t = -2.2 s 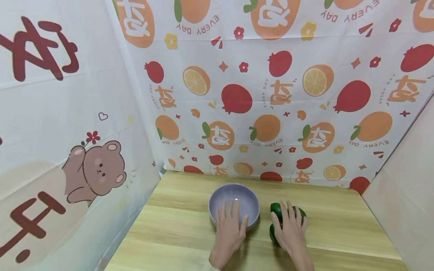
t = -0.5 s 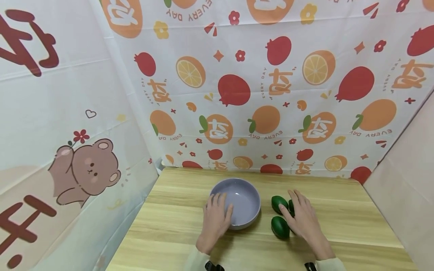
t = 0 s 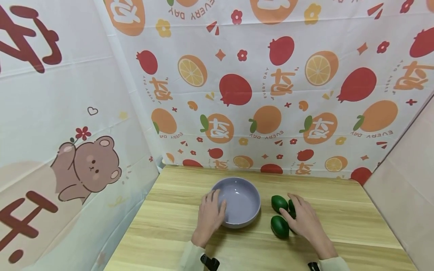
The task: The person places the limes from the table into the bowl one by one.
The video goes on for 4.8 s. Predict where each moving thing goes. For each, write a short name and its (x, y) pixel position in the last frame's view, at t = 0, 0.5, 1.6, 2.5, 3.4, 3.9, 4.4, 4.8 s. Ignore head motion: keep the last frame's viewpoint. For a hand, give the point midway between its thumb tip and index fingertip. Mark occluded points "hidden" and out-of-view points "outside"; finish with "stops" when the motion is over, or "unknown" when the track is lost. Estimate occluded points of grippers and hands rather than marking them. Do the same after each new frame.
green lime: (279, 227) (279, 227) (279, 227) (278, 223) (275, 223) (274, 219) (274, 209) (272, 201)
left hand: (211, 196) (207, 194) (200, 195) stops
right hand: (274, 201) (271, 206) (267, 214) (263, 221) (261, 221) (259, 216) (259, 207) (257, 198)

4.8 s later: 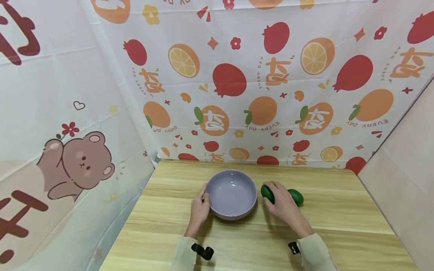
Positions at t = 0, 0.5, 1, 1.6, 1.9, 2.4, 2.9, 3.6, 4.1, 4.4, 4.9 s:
green lime: (268, 193) (261, 186) (253, 181) (239, 181) (234, 183) (227, 189) (222, 195) (223, 199) (223, 200) (223, 198) (225, 197)
right hand: (253, 191) (246, 184) (238, 179) (225, 179) (219, 181) (212, 186) (207, 193) (208, 197) (208, 198) (208, 196) (209, 192)

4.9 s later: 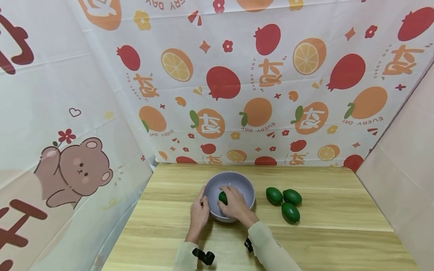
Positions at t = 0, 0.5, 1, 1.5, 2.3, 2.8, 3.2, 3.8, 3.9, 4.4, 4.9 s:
right hand: (207, 195) (215, 183) (234, 173) (255, 172) (273, 185) (275, 194) (275, 200) (274, 207) stops

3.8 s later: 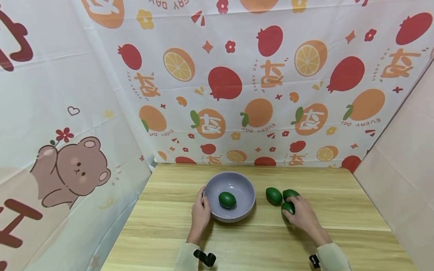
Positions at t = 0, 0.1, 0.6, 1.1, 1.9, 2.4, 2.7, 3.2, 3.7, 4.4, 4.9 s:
green lime: (288, 211) (288, 211) (286, 210) (287, 210) (288, 207) (285, 198) (280, 193) (275, 185) (269, 181) (262, 178) (255, 179)
right hand: (275, 207) (274, 207) (273, 209) (273, 208) (274, 206) (270, 197) (266, 192) (261, 185) (255, 180) (247, 176) (240, 178)

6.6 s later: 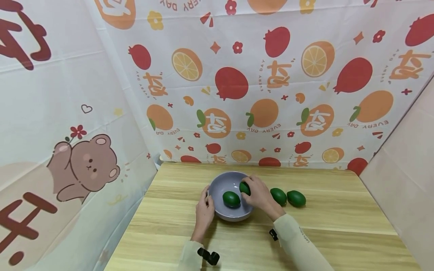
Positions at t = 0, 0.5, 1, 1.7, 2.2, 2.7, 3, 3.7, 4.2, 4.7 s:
green lime: (245, 188) (245, 191) (245, 193) (244, 195) stops
right hand: (230, 189) (231, 190) (231, 192) (230, 194) (231, 195) (231, 192) (232, 190) (238, 176) (252, 170) (271, 167)

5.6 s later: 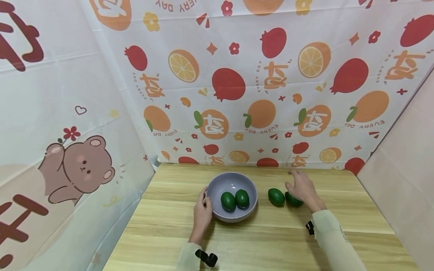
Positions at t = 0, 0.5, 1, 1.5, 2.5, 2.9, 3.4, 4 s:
green lime: (293, 199) (293, 199) (290, 196) (290, 196) (291, 194) (293, 187) (293, 181) (281, 172)
right hand: (277, 178) (277, 186) (277, 191) (277, 195) (277, 195) (279, 187) (278, 179) (265, 170)

